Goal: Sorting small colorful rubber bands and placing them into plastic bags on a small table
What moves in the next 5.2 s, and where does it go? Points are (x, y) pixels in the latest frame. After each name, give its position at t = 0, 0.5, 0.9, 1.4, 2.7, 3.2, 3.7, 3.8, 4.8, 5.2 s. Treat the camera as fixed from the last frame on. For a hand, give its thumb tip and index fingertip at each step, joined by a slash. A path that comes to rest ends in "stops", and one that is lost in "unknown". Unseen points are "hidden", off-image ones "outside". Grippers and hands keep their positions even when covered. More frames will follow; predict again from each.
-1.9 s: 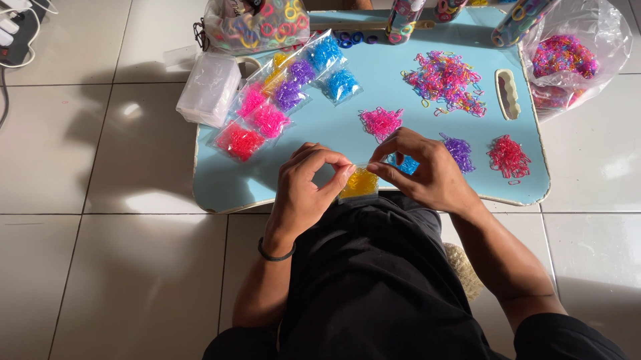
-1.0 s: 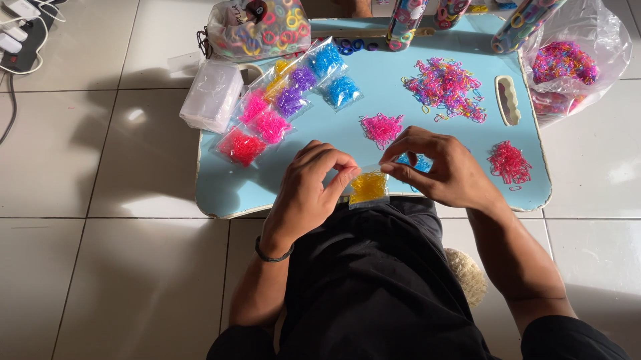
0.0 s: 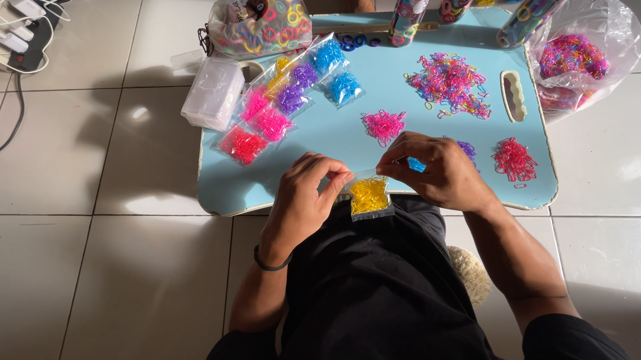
small bag of yellow rubber bands: (369, 196) (351, 172) (255, 72) (266, 76) (269, 82) (270, 76) (262, 95) stops
left hand: (350, 173)/(347, 176) (338, 152)/(333, 155) (245, 71)/(239, 77) (237, 62)/(233, 68) (245, 65)/(234, 59) (251, 60)/(244, 65) (243, 72)/(238, 69) (254, 65)/(250, 58) (351, 125)/(357, 110) (201, 84)/(200, 82)
right hand: (384, 171)/(383, 170) (378, 159)/(373, 154) (399, 154)/(391, 144) (407, 154)/(398, 143) (461, 129)/(456, 126) (463, 131)/(460, 126) (469, 131)/(464, 126) (485, 127)/(482, 120) (473, 135)/(463, 144) (473, 135)/(463, 144)

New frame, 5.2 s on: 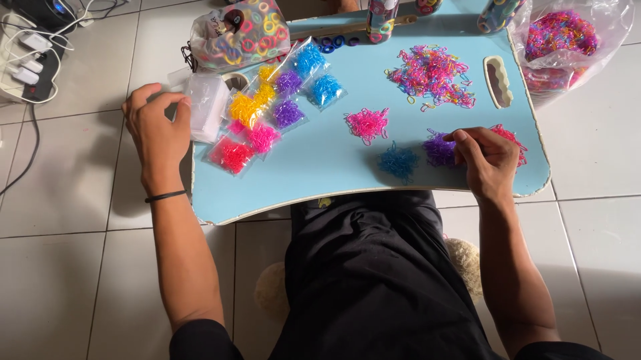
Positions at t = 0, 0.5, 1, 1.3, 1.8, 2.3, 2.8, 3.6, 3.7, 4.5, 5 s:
small clear plastic bag: hidden (203, 92) (188, 84) (296, 145) (394, 166) (407, 172) (422, 165) (421, 157) (418, 159) (435, 154) (403, 171)
left hand: (187, 101)/(185, 100) (200, 98)/(198, 85) (176, 77)/(171, 77) (280, 126)/(281, 121) (367, 187)/(375, 169) (249, 185)/(246, 180) (202, 147)/(192, 140) (264, 225)/(245, 213) (279, 229)/(254, 213) (267, 224)/(263, 211) (365, 228)/(356, 224)
right hand: (457, 129)/(448, 139) (459, 131)/(450, 135) (460, 130)/(451, 139) (443, 145)/(436, 142) (410, 162)/(413, 163) (449, 162)/(447, 162) (471, 161)/(467, 159) (468, 155)/(465, 153) (465, 157)/(462, 155) (486, 149)/(482, 152) (443, 162)/(441, 162)

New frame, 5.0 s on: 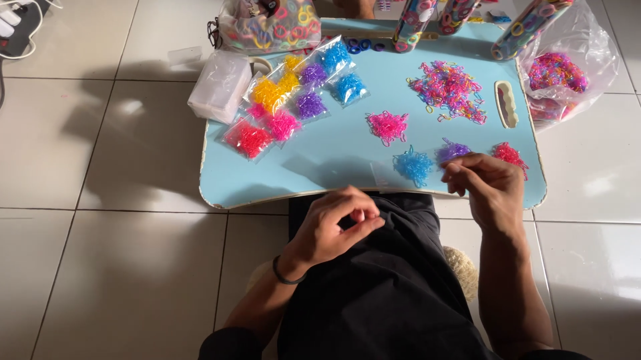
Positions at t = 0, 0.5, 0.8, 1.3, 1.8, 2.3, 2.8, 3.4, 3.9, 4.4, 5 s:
small clear plastic bag: (413, 172) (418, 194) (416, 193) (417, 200) (408, 200) (408, 202) (409, 203) (409, 208) (402, 228) (400, 236) (399, 224)
left hand: (379, 222)/(372, 217) (415, 195)/(413, 190) (413, 189)/(409, 188) (432, 218)/(423, 177) (396, 200)/(398, 186) (398, 209)/(399, 195) (395, 204)/(394, 210) (396, 206)/(410, 189) (391, 203)/(412, 195) (398, 209)/(402, 205) (393, 212)/(415, 198)
right hand: (454, 166)/(452, 166) (423, 196)/(433, 195) (419, 202)/(433, 179) (422, 210)/(426, 207) (417, 213)/(420, 210) (416, 203)/(415, 202) (425, 208)/(427, 213) (407, 234)/(394, 208) (391, 252)/(393, 235) (392, 261)/(399, 246) (401, 236)/(417, 248)

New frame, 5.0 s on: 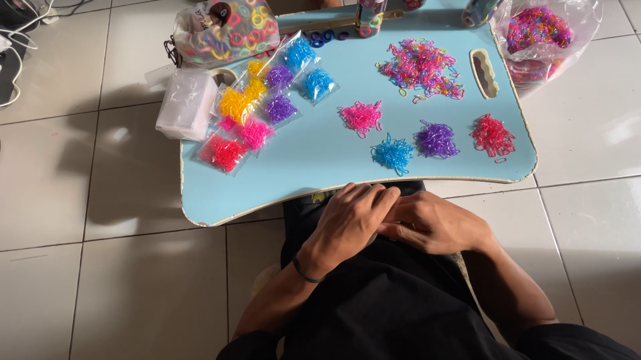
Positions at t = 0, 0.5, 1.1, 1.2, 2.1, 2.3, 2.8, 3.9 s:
small clear plastic bag: (381, 218) (378, 208) (356, 173) (338, 162) (324, 138) (332, 136) stops
bunch of pink rubber bands: (362, 116) (362, 116) (362, 116) (362, 116) (356, 125) (357, 127) (359, 83) (348, 102)
left hand: (378, 205)/(397, 189) (388, 226)/(386, 190) (329, 185)/(334, 183) (314, 171)/(320, 167) (318, 159)/(312, 150) (324, 157)/(311, 142) (322, 154)/(314, 140) (322, 143)/(325, 140)
right hand: (384, 230)/(403, 239) (406, 221)/(386, 218) (425, 163)/(423, 160) (424, 143)/(426, 128) (363, 125)/(353, 132) (361, 125)/(357, 131) (360, 86)/(356, 74) (349, 105)/(345, 98)

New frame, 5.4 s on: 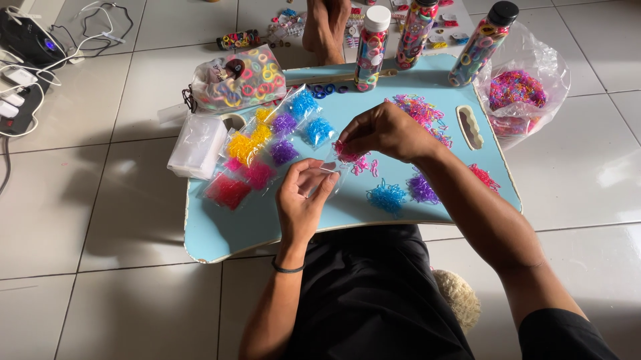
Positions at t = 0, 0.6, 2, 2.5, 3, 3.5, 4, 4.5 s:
small clear plastic bag: (333, 172) (336, 163) (336, 159) (330, 155) (325, 152) (297, 157) (307, 163) (316, 161)
bunch of pink rubber bands: (347, 151) (346, 153) (339, 156) (333, 155) (327, 153) (301, 156) (310, 162) (319, 163)
left hand: (336, 176)/(321, 163) (338, 168)/(332, 158) (346, 162)/(334, 149) (343, 159)/(329, 140) (332, 156)/(320, 143) (303, 155)/(289, 141) (313, 159)/(301, 145) (328, 163)/(315, 146)
right hand: (345, 148)/(338, 141) (347, 151)/(340, 143) (354, 149)/(333, 156) (358, 143)/(332, 147) (362, 165)/(345, 149) (356, 169)/(357, 173) (360, 150)/(353, 146) (328, 141)/(319, 141)

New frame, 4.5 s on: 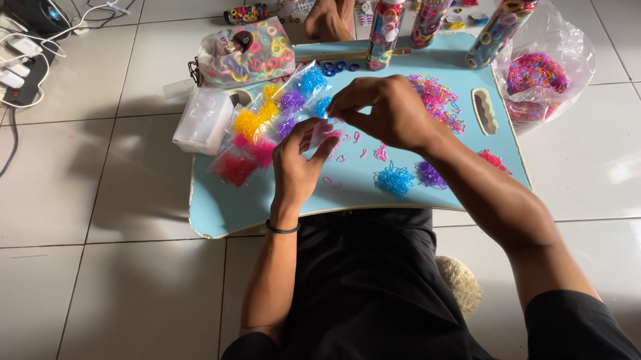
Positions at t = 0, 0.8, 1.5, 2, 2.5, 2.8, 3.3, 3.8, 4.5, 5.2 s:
small clear plastic bag: (325, 136) (320, 138) (319, 141) (320, 140) (316, 139) (301, 149) (301, 153) (302, 161) stops
bunch of pink rubber bands: (329, 139) (321, 139) (321, 148) (321, 150) (315, 148) (301, 158) (305, 163) stops
left hand: (338, 139)/(325, 121) (333, 139)/(323, 122) (335, 140)/(324, 124) (348, 150)/(315, 113) (336, 140)/(313, 116) (314, 149)/(298, 129) (310, 153)/(299, 135) stops
right hand: (341, 115)/(331, 113) (334, 131)/(322, 133) (330, 137)/(337, 128) (336, 129)/(338, 129) (332, 119)/(326, 118) (384, 132)/(378, 132) (361, 119)/(354, 118) (327, 172)/(326, 159) (337, 173)/(328, 161) (389, 155)/(379, 154)

